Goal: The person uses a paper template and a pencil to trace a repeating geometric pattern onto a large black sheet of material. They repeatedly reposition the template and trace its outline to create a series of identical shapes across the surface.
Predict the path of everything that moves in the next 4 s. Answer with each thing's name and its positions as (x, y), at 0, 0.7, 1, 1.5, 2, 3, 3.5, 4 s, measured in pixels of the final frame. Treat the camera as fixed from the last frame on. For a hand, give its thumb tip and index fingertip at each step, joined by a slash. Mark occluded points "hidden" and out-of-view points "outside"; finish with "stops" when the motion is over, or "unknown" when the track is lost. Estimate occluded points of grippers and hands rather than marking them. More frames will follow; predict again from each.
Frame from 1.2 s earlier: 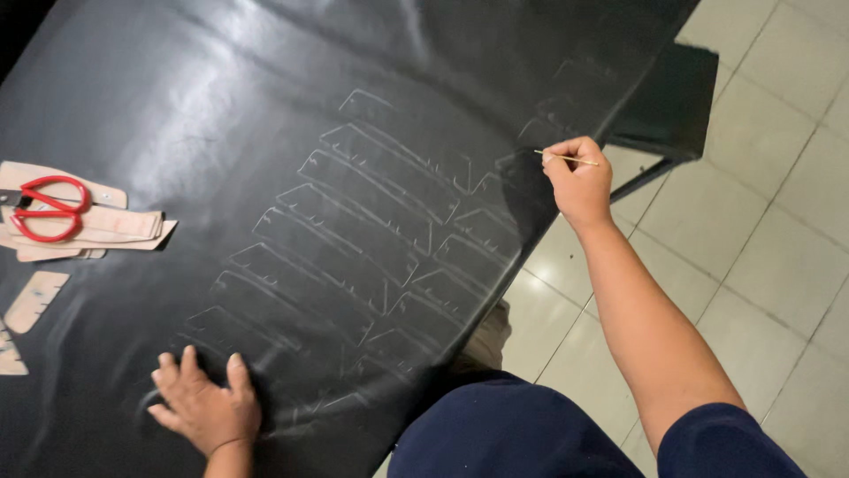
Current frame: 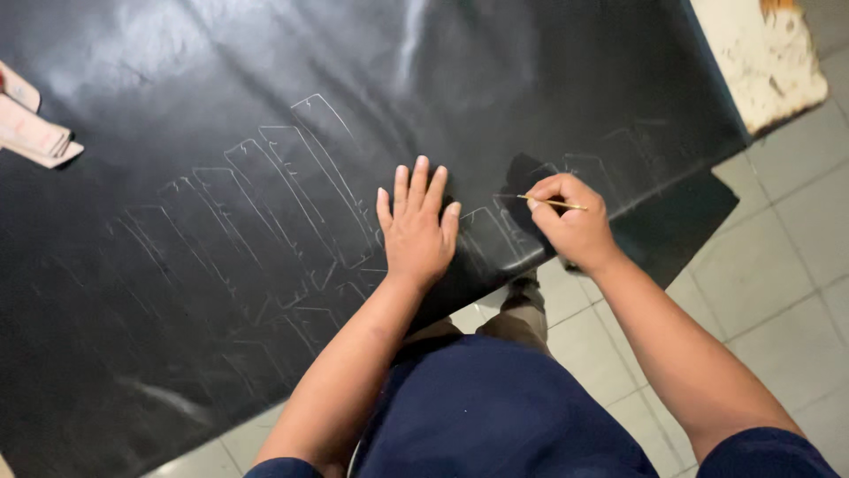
thin gold marking pen: (552, 203) (534, 196) (589, 167) (568, 167) (632, 145) (726, 113) (707, 111) hidden
large black leather sheet: (332, 186) (332, 186) (332, 186) (332, 186) (332, 186) (332, 186) (332, 186) (364, 169)
right hand: (534, 200)/(540, 197) (522, 205)/(524, 201) (567, 174)/(571, 171) (551, 172)/(552, 167) (608, 149)/(616, 145) (698, 107)/(710, 105) (685, 107)/(696, 105) (666, 111)/(652, 108)

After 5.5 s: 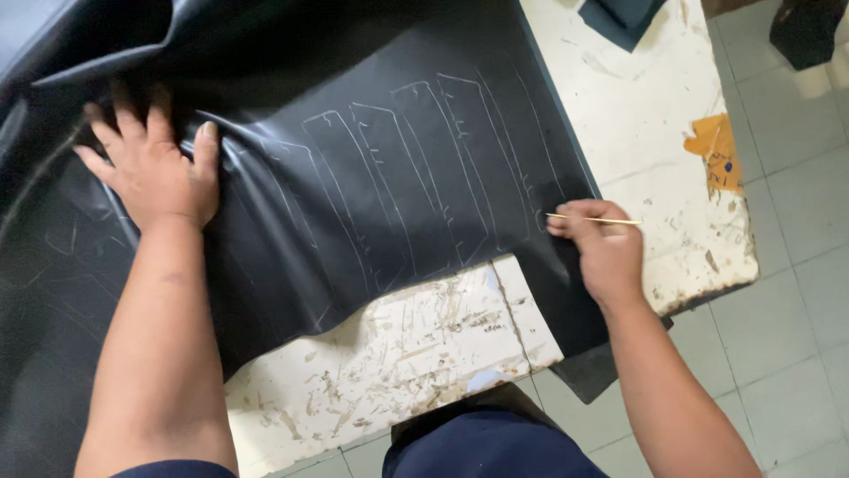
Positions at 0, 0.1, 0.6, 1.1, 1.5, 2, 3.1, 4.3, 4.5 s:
thin gold marking pen: (593, 219) (571, 240) (555, 242) (528, 250) (470, 264) (457, 244) (405, 288) (408, 309) (407, 316)
large black leather sheet: (285, 173) (288, 177) (297, 181) (294, 188) (283, 210) (280, 221) (276, 198) stops
left hand: (213, 126)/(156, 83) (212, 126)/(158, 85) (212, 124)/(155, 83) (211, 126)/(156, 86) (217, 125)/(159, 86) (237, 147)/(169, 94) (335, 313)/(288, 290) (221, 382)/(195, 341) (225, 379)/(199, 339)
right hand: (576, 210)/(568, 211) (546, 235)/(546, 230) (533, 243)/(533, 238) (507, 256)/(504, 251) (453, 271)/(453, 267) (435, 256)/(437, 254) (396, 298)/(393, 296) (385, 307)/(390, 302) (382, 314)/(388, 309)

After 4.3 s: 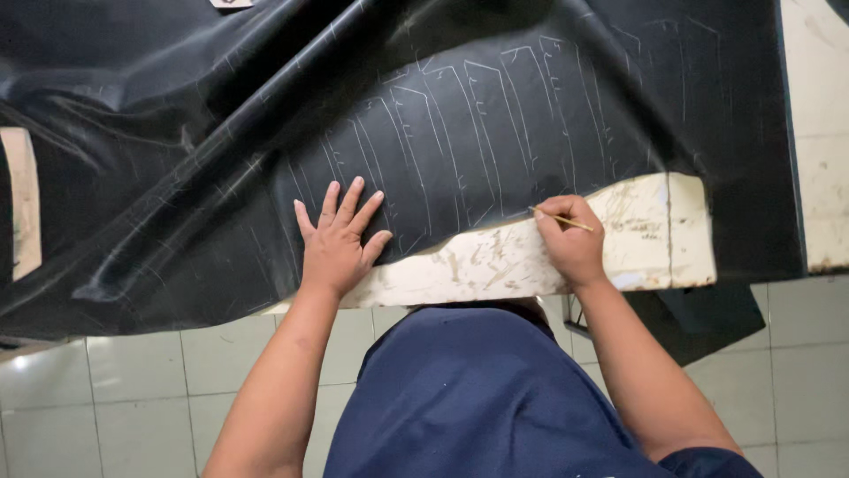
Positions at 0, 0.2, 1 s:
thin gold marking pen: (561, 219) (560, 223) (537, 234)
right hand: (540, 213)/(545, 210) (537, 218)/(544, 214) (516, 230)/(521, 227)

